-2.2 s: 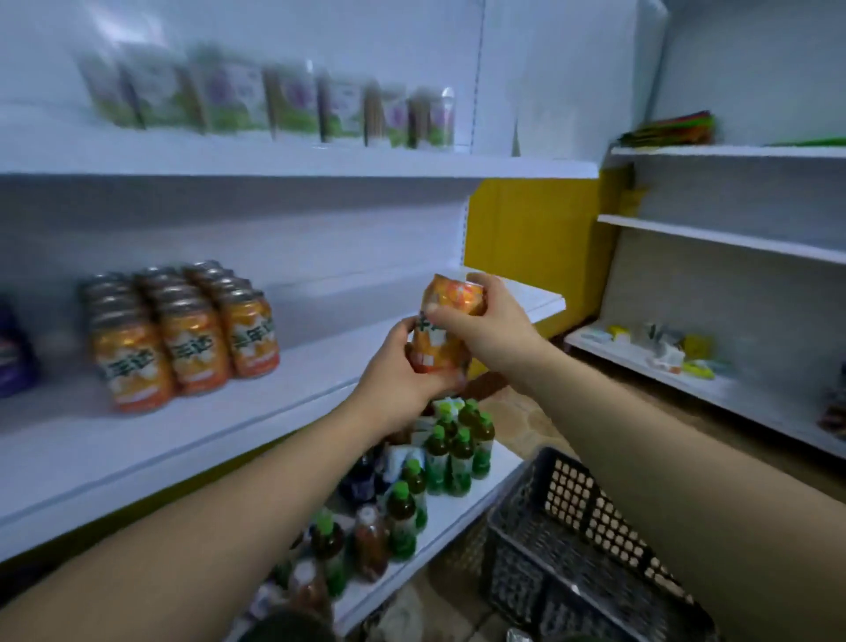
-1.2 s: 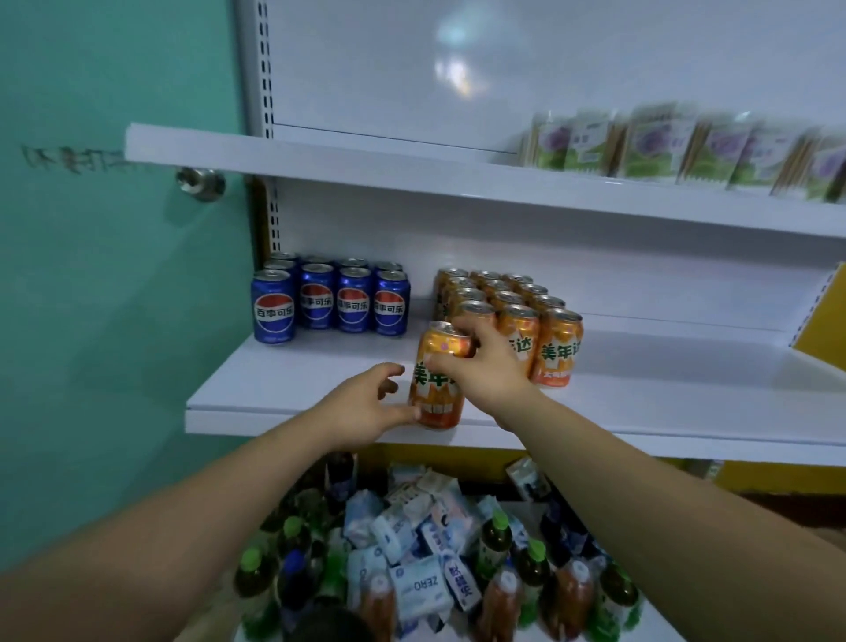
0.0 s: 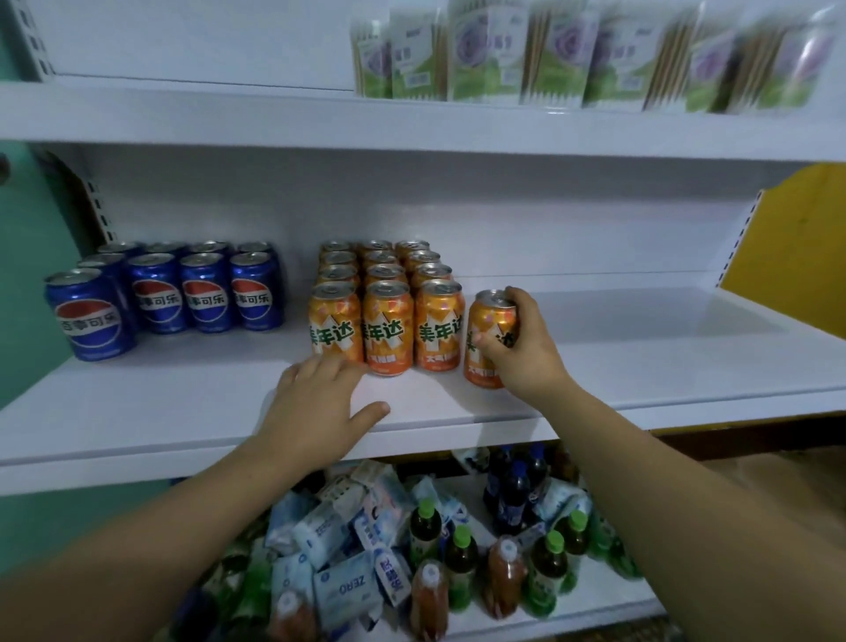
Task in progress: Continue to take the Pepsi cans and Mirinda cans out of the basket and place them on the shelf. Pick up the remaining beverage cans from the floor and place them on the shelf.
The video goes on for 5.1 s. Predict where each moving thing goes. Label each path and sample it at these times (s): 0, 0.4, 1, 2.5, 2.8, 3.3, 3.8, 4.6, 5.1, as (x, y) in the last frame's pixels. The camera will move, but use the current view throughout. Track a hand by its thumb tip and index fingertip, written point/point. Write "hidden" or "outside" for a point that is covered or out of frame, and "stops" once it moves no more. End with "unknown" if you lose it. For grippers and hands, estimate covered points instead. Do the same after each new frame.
orange Mirinda can: (490, 339) (493, 327) (469, 288) (452, 259) stops
left hand: (390, 400)/(368, 360) (456, 303)/(439, 261) (450, 301)/(437, 268) (569, 361)/(544, 297) outside/(818, 517) outside outside outside outside
right hand: (477, 331)/(503, 288) (484, 320)/(514, 274) (459, 295)/(482, 254) (633, 320)/(663, 279) outside outside outside outside outside

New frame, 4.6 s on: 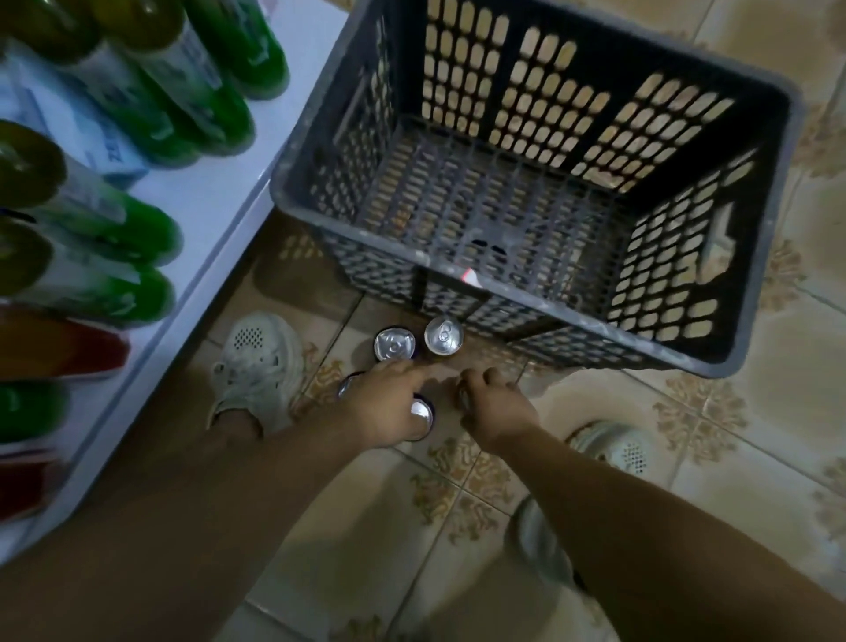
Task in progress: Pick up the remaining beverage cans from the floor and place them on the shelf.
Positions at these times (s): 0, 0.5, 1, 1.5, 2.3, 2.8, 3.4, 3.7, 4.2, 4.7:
orange Mirinda can: (464, 394) (454, 353) hidden hidden hidden hidden hidden hidden hidden hidden
left hand: (425, 416)/(437, 363) (459, 488)/(445, 295) unknown
right hand: (464, 418)/(467, 373) (478, 293)/(518, 131) unknown

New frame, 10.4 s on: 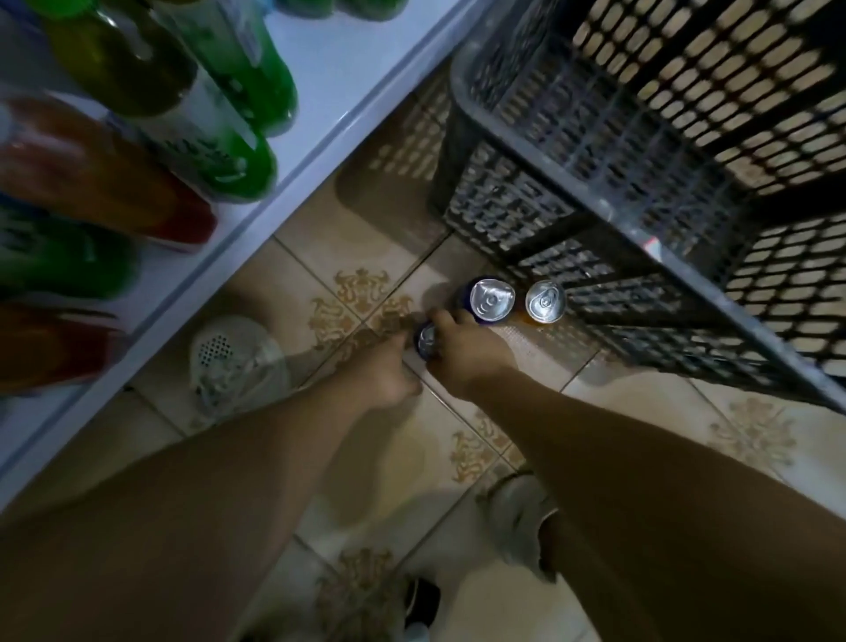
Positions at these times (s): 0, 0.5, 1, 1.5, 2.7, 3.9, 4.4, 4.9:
blue Pepsi can: (430, 340) (468, 448) hidden hidden hidden hidden hidden hidden
left hand: (421, 384)/(412, 331) (453, 577)/(462, 421) unknown
right hand: (428, 358)/(434, 312) (437, 591)/(558, 358) unknown

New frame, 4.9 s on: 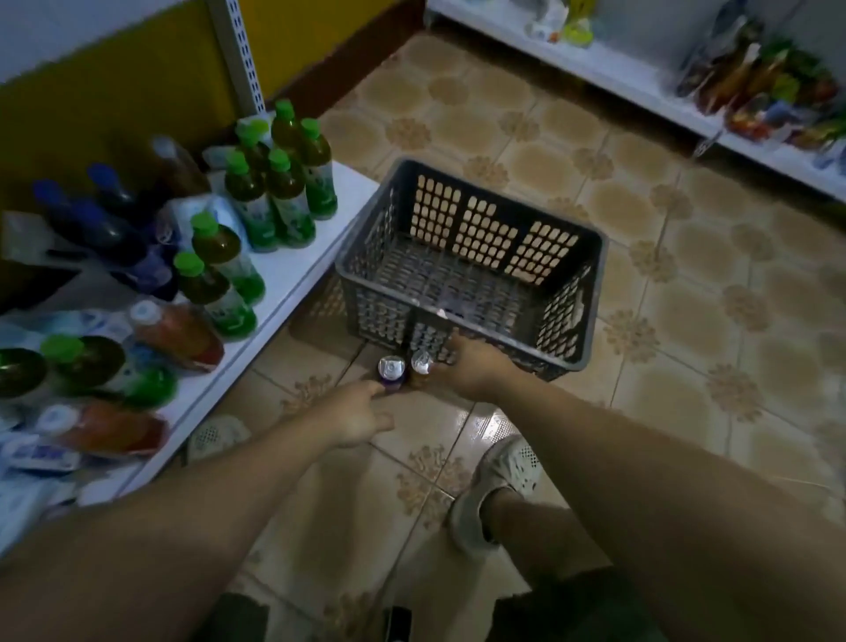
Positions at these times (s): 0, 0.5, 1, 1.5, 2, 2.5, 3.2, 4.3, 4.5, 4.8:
blue Pepsi can: (391, 372) (387, 371) (388, 352) (300, 323) hidden hidden hidden hidden hidden hidden
left hand: (398, 423)/(387, 388) (378, 393)/(372, 379) (380, 389)/(366, 357) (308, 446)/(240, 294) unknown
right hand: (424, 364)/(446, 350) (387, 383)/(385, 347) (383, 349)/(406, 310) (361, 247)/(375, 211) unknown

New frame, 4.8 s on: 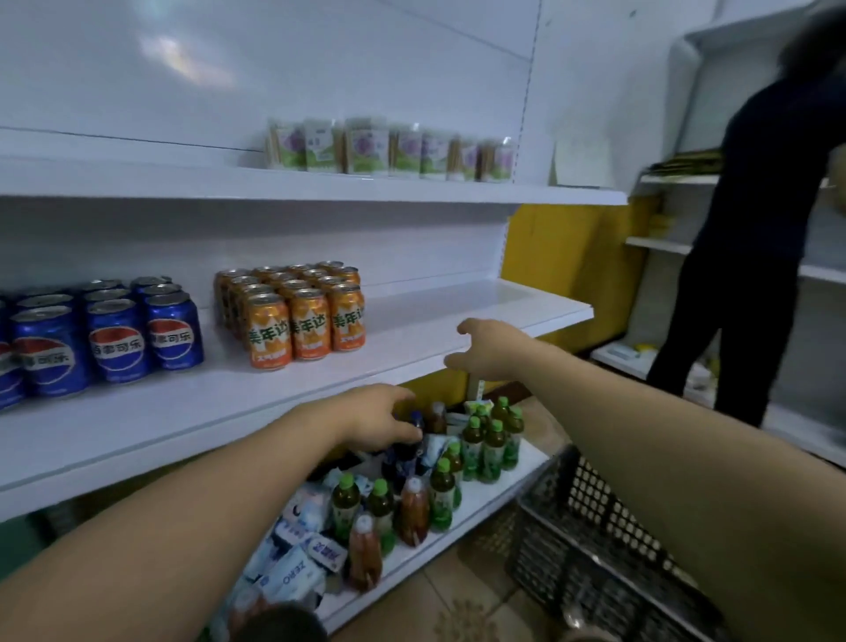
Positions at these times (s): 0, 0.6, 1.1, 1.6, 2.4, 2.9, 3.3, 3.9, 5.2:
orange Mirinda can: hidden (569, 627) (569, 627) (567, 619) (539, 479) (428, 349) (385, 329) (378, 308) (361, 297)
left hand: (424, 431)/(413, 388) (577, 536)/(571, 508) (560, 597)/(549, 571) (546, 633)/(536, 614) (541, 520)/(531, 484) (438, 385)/(421, 351) (344, 386)/(326, 359) stops
right hand: (442, 354)/(460, 322) (593, 473)/(614, 461) (586, 582)/(606, 585) (558, 623)/(579, 606) (546, 452)/(562, 450) (431, 306)/(446, 317) (376, 291)/(396, 292) (376, 286)/(386, 273) (356, 276)/(365, 271)

